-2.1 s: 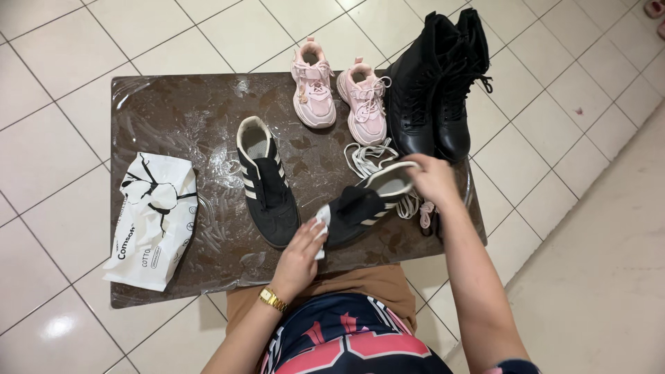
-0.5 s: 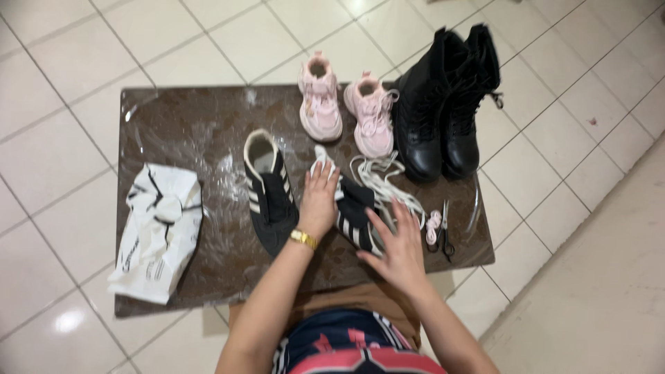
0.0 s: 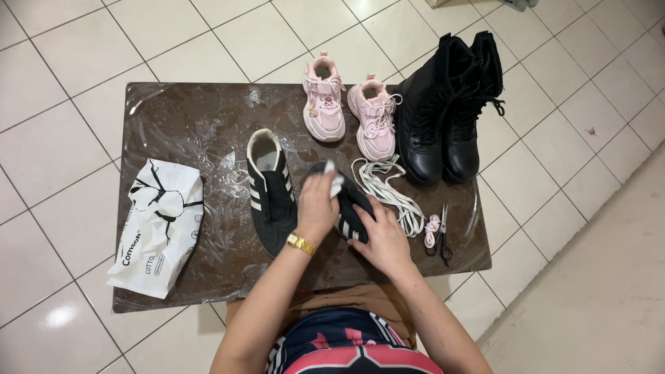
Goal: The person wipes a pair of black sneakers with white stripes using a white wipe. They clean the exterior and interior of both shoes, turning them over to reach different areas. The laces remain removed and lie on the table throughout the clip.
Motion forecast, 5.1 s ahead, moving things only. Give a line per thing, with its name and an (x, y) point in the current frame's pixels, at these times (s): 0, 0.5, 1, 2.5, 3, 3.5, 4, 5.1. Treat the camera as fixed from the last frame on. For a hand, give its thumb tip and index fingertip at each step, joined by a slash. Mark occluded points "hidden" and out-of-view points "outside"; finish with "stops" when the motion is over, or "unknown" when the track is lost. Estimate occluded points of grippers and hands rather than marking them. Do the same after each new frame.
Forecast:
white wipe: (332, 179) (342, 186) (336, 171) (335, 214) (327, 201) (321, 182) (316, 183) (321, 171)
left hand: (329, 198)/(333, 175) (336, 203)/(342, 188) (333, 196)/(342, 177) (336, 236)/(338, 214) (332, 223)/(326, 204) (325, 202)/(321, 178) (316, 200)/(316, 185) (325, 189)/(317, 162)

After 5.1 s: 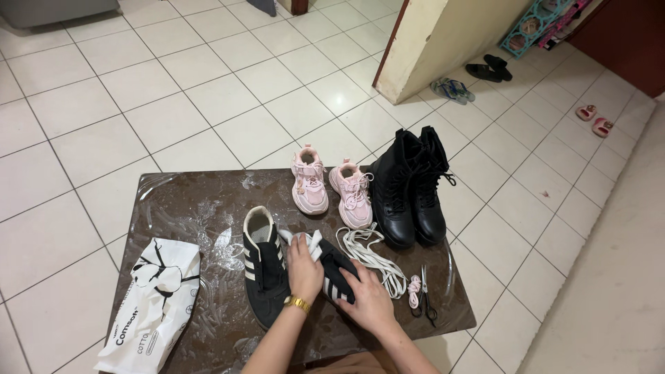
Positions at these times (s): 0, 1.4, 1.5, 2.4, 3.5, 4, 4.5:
white wipe: (308, 242) (305, 229) (306, 235) (315, 256) (328, 243) (313, 233) (318, 289)
left hand: (313, 259)/(303, 234) (308, 248)/(300, 230) (308, 252)/(297, 231) (314, 269)/(307, 246) (323, 260)/(331, 240) (306, 250)/(311, 229) (327, 313)/(308, 280)

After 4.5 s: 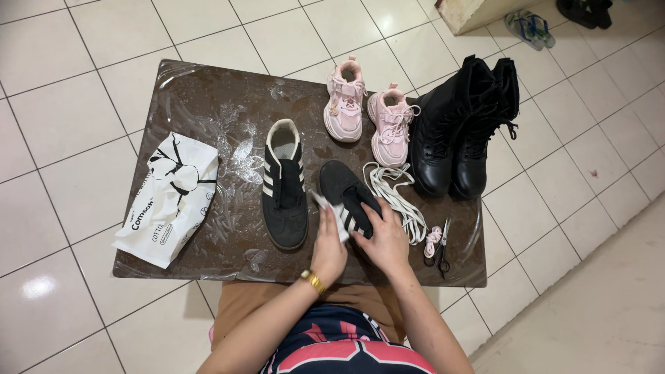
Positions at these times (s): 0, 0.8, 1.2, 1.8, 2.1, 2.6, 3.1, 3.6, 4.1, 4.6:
black sneaker with white stripes: (349, 202) (357, 201) (344, 187) (344, 185) (344, 187) (350, 188) (348, 187) (349, 187) (346, 202) (349, 202)
white wipe: (332, 216) (364, 235) (368, 228) (361, 230) (333, 199) (369, 260) (403, 240) (373, 225) (366, 195) (383, 181)
left hand: (336, 239)/(324, 206) (347, 252)/(364, 225) (353, 257)/(369, 227) (338, 253)/(359, 227) (320, 212)/(316, 182) (367, 277)/(366, 259) (386, 238)/(396, 229) (380, 250)/(362, 242) (352, 263)/(336, 259) (345, 262)/(326, 263)
right hand: (353, 234)/(363, 204) (396, 235)/(394, 204) (379, 222)/(381, 196) (378, 226)/(378, 199) (377, 229)/(379, 199) (384, 222)/(384, 198) (404, 241)/(408, 227) (374, 224)/(372, 208) (363, 203)/(366, 188) (383, 189)/(385, 178)

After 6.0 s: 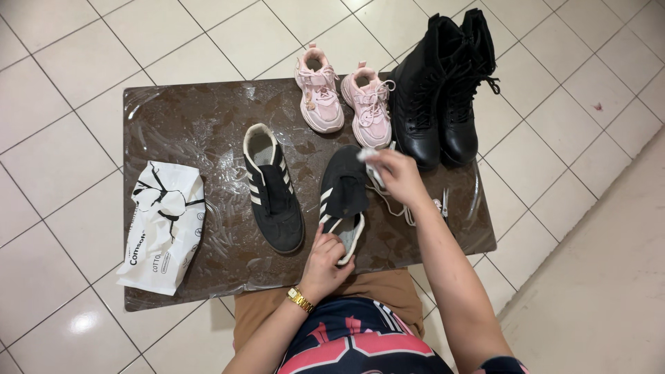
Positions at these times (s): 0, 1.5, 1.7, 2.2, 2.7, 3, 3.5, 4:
black sneaker with white stripes: (343, 203) (343, 206) (344, 207) (335, 214) (326, 236) stops
black sneaker with white stripes: (272, 188) (272, 188) (272, 188) (272, 188) (271, 189) (283, 196) (291, 202) (291, 206)
white wipe: (370, 161) (359, 182) (347, 211) (376, 197) (269, 204) (276, 213) (279, 197) (301, 221)
left hand: (352, 259)/(340, 258) (329, 209)/(330, 199) (331, 205)/(332, 200) (353, 220)/(340, 192) (289, 221)/(278, 198) (284, 227)/(286, 224) (289, 214)/(284, 201) (293, 226)/(292, 227)
right hand: (378, 166)/(366, 156) (344, 209)/(332, 193) (354, 223)/(336, 195) (378, 199)/(388, 183) (272, 192)/(264, 167) (286, 187)/(296, 177) (306, 186)/(308, 180) (307, 190)/(313, 190)

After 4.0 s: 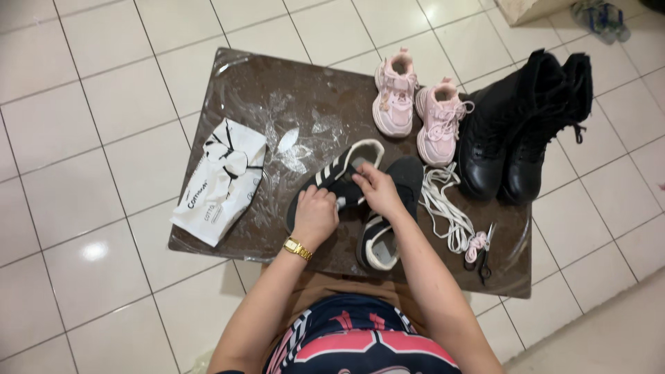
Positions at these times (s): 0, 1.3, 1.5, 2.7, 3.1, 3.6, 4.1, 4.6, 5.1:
black sneaker with white stripes: (336, 185) (354, 196) (349, 188) (325, 176) (314, 171) (317, 170) (318, 164) (312, 168) (311, 171)
white wipe: (340, 202) (378, 147) (350, 172) (290, 207) (271, 152) (281, 123) (343, 188) (335, 169) (315, 167)
left hand: (332, 204)/(330, 205) (370, 153)/(373, 141) (342, 190)/(349, 174) (291, 216)/(301, 205) (290, 167)/(284, 145) (292, 138)/(289, 118) (336, 203)/(349, 184) (339, 195)/(348, 174) (322, 182)/(322, 160)
right hand: (353, 175)/(358, 175) (360, 188)/(366, 195) (357, 179)/(366, 190) (357, 189)/(361, 174) (341, 186)/(353, 189) (348, 184)/(353, 186) (352, 193)/(359, 189) (349, 221)/(352, 200) (344, 218)/(357, 202)

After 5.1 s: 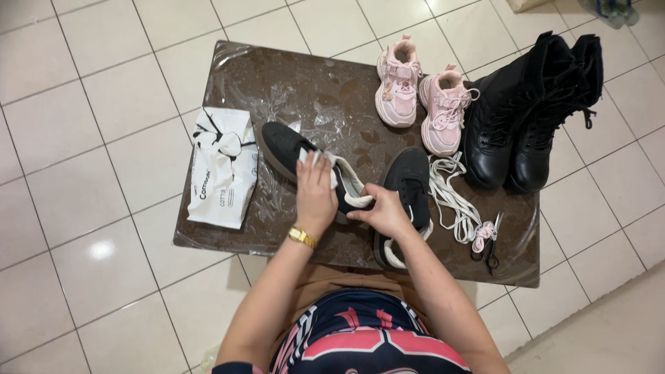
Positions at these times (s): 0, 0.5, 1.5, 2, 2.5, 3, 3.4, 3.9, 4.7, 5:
black sneaker with white stripes: (315, 168) (323, 164) (347, 162) (352, 161) (352, 153) (323, 169) (328, 176) (330, 180) (335, 184) (335, 184)
white wipe: (318, 164) (316, 155) (372, 195) (335, 200) (354, 203) (322, 183) (284, 141) (306, 132) (310, 135) (312, 133)
left hand: (326, 179)/(325, 157) (324, 171)/(323, 154) (374, 205)/(376, 186) (341, 219)/(333, 196) (341, 211)/(350, 199) (318, 205)/(320, 187) (284, 169)/(282, 142) (297, 145)/(303, 127) (301, 153)/(306, 129) (301, 152)/(308, 128)
right hand: (349, 214)/(362, 199) (350, 208)/(363, 196) (387, 187)/(373, 188) (397, 176)/(374, 179) (389, 185)/(373, 185) (349, 224)/(357, 209) (350, 237)/(356, 228) (350, 236)/(355, 225) (338, 151)/(335, 149) (343, 159)/(344, 157)

